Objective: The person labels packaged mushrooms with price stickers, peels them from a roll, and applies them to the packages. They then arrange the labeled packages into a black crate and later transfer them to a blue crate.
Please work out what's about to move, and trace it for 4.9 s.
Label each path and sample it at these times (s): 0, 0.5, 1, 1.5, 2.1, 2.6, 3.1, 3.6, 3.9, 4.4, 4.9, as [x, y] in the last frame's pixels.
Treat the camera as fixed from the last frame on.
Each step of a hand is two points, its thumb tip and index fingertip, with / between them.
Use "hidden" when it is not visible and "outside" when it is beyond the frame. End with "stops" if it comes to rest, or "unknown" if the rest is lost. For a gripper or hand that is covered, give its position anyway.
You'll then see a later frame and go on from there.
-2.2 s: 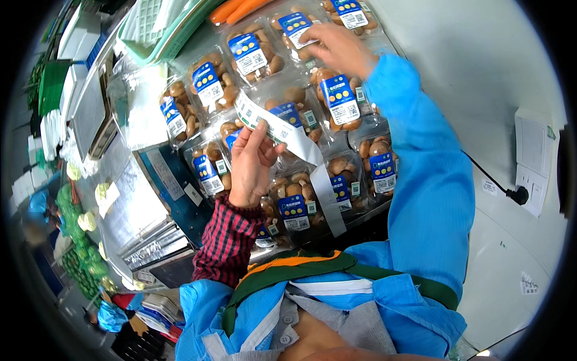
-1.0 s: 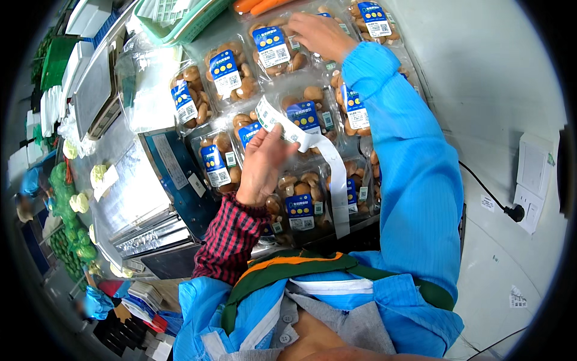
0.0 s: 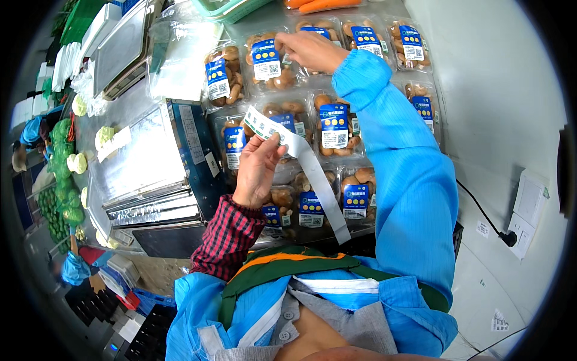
long white label strip: [302, 152] [305, 149] [295, 141] [287, 141] [282, 153] [289, 164] [246, 238] [290, 292] [297, 297] [341, 348] outside
left hand: [274, 136]/[275, 130] [268, 129]/[275, 127] [253, 132]/[259, 131] [252, 135]/[255, 135] [258, 147]/[259, 145] [264, 157]/[265, 152] [183, 182]/[194, 181] [250, 275]/[254, 275] [251, 285]/[257, 285] [325, 343]/[328, 341] [338, 355]/[341, 354]
right hand: [290, 55]/[281, 46] [291, 57]/[286, 51] [278, 133]/[261, 117] [273, 120]/[268, 118] [238, 75]/[234, 70] [241, 94]/[232, 85] [277, 282]/[273, 266] [304, 297]/[311, 292] [324, 303]/[332, 299] outside outside

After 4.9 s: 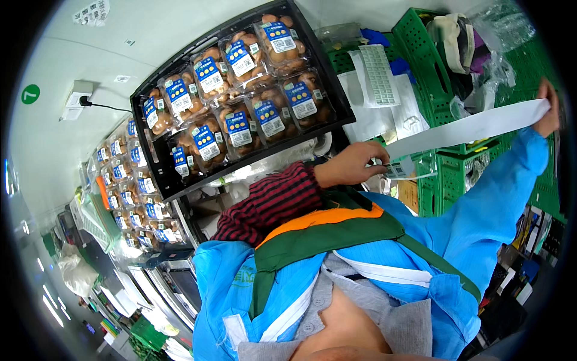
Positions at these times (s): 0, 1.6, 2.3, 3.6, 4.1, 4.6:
sheet of small green stickers: [379, 76] [272, 129] [206, 215] [174, 262] [170, 270] [171, 276]
left hand: [383, 170]/[384, 162] [222, 166]/[204, 158] [196, 253]/[187, 248] [161, 284]/[163, 283] [163, 282]/[164, 280] [167, 291]/[168, 288]
right hand: [542, 84]/[544, 79] [318, 85]/[309, 84] [202, 170]/[198, 164] [156, 226]/[158, 222] [158, 261]/[155, 259] [149, 248]/[145, 243]

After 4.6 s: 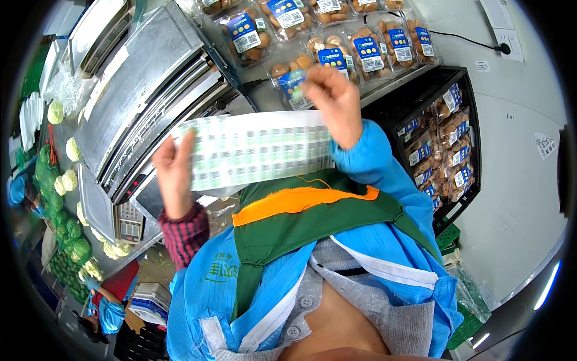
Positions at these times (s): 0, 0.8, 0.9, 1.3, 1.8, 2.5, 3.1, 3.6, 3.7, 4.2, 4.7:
sheet of small green stickers: [257, 150] [254, 150] [260, 146] [269, 138] [285, 132] [299, 124] [309, 115] [332, 118] [335, 117] [361, 98] [357, 84]
left hand: [189, 135]/[193, 132] [179, 143]/[183, 137] [187, 136]/[191, 132] [209, 127]/[214, 125] [243, 108]/[250, 113] [245, 95]/[258, 100] [246, 89]/[257, 97] [268, 83]/[279, 94] [270, 82]/[281, 93] [295, 61]/[304, 68] [307, 47]/[316, 55]
right hand: [302, 88]/[304, 75] [336, 51]/[338, 52] [333, 51]/[336, 52] [341, 47]/[342, 42] [286, 100]/[282, 97] [322, 63]/[327, 33] [370, 37]/[381, 24] [390, 31]/[400, 27] [398, 30]/[407, 28] [412, 30]/[416, 33] [336, 45]/[326, 35]

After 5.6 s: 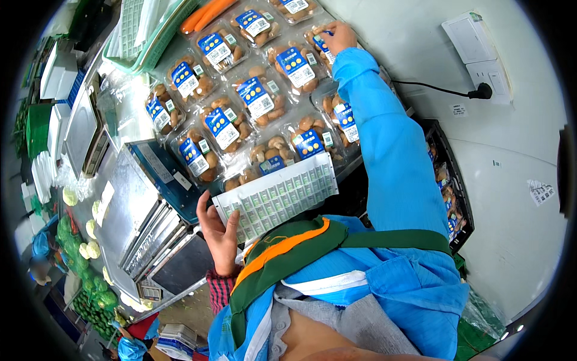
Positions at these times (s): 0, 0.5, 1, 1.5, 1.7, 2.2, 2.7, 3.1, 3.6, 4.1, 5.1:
sheet of small green stickers: [276, 196] [267, 202] [267, 213] [253, 229] [252, 229] [252, 226] [254, 207] [246, 211] [234, 218] [225, 223] [216, 229]
left hand: [237, 214]/[209, 192] [219, 240]/[205, 213] [224, 249]/[204, 227] [188, 259]/[189, 254] [183, 255]/[183, 254] [187, 247]/[189, 245] [191, 233]/[192, 227] [187, 240]/[190, 236] [179, 246]/[181, 240] [174, 246]/[175, 241] [171, 250]/[172, 245]
right hand: [324, 32]/[328, 30] [320, 127]/[312, 128] [310, 163]/[298, 151] [304, 180]/[297, 171] [299, 175]/[301, 167] [297, 173]/[289, 165] [301, 75]/[303, 65] [287, 48]/[295, 36] [252, 79]/[255, 81] [282, 55]/[284, 49] [213, 132]/[213, 130]

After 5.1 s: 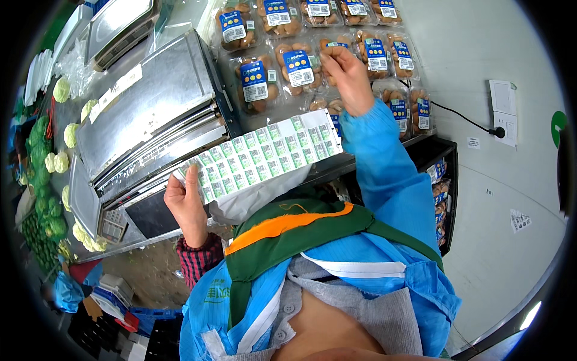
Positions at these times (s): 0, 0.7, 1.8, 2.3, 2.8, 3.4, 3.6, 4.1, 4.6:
sheet of small green stickers: [261, 160] [249, 156] [220, 166] [221, 166] [218, 171] [217, 161] [219, 154] [216, 153] [229, 148]
left hand: [192, 169]/[194, 164] [182, 169]/[183, 164] [160, 195]/[163, 188] [163, 189]/[165, 183] [170, 182]/[173, 176] [172, 172]/[174, 169] [162, 177]/[166, 175] [154, 183]/[159, 183] [162, 171]/[167, 171]
right hand: [319, 61]/[316, 61] [299, 48]/[302, 46] [251, 65]/[256, 59] [253, 65]/[256, 58] [245, 133]/[240, 126] [237, 133]/[216, 114] [232, 60]/[230, 41] [228, 15]/[239, 2] outside

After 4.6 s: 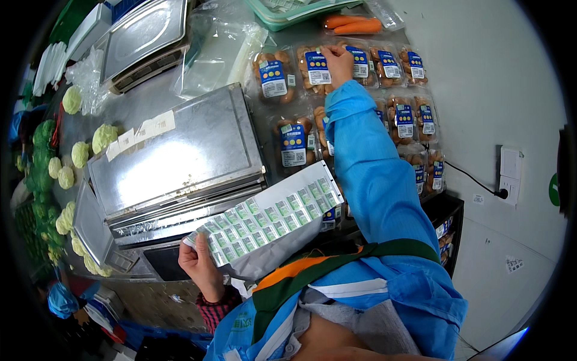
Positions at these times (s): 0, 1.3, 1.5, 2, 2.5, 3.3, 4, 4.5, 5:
sheet of small green stickers: [269, 218] [294, 224] [300, 209] [298, 201] [307, 199] [320, 200] [342, 214] [356, 195] [354, 187]
left hand: [198, 236]/[203, 235] [239, 221]/[239, 216] [233, 219]/[234, 213] [233, 215]/[237, 212] [242, 209]/[245, 208] [258, 210]/[260, 209] [302, 204]/[298, 203] [307, 192]/[305, 189] [309, 185]/[307, 184]
right hand: [320, 48]/[321, 48] [306, 203]/[303, 198] [343, 106]/[340, 95] [345, 45]/[355, 37] [384, 45]/[383, 46] [353, 54]/[359, 45] [349, 196]/[345, 186] [415, 60]/[412, 60] [406, 50]/[412, 49]

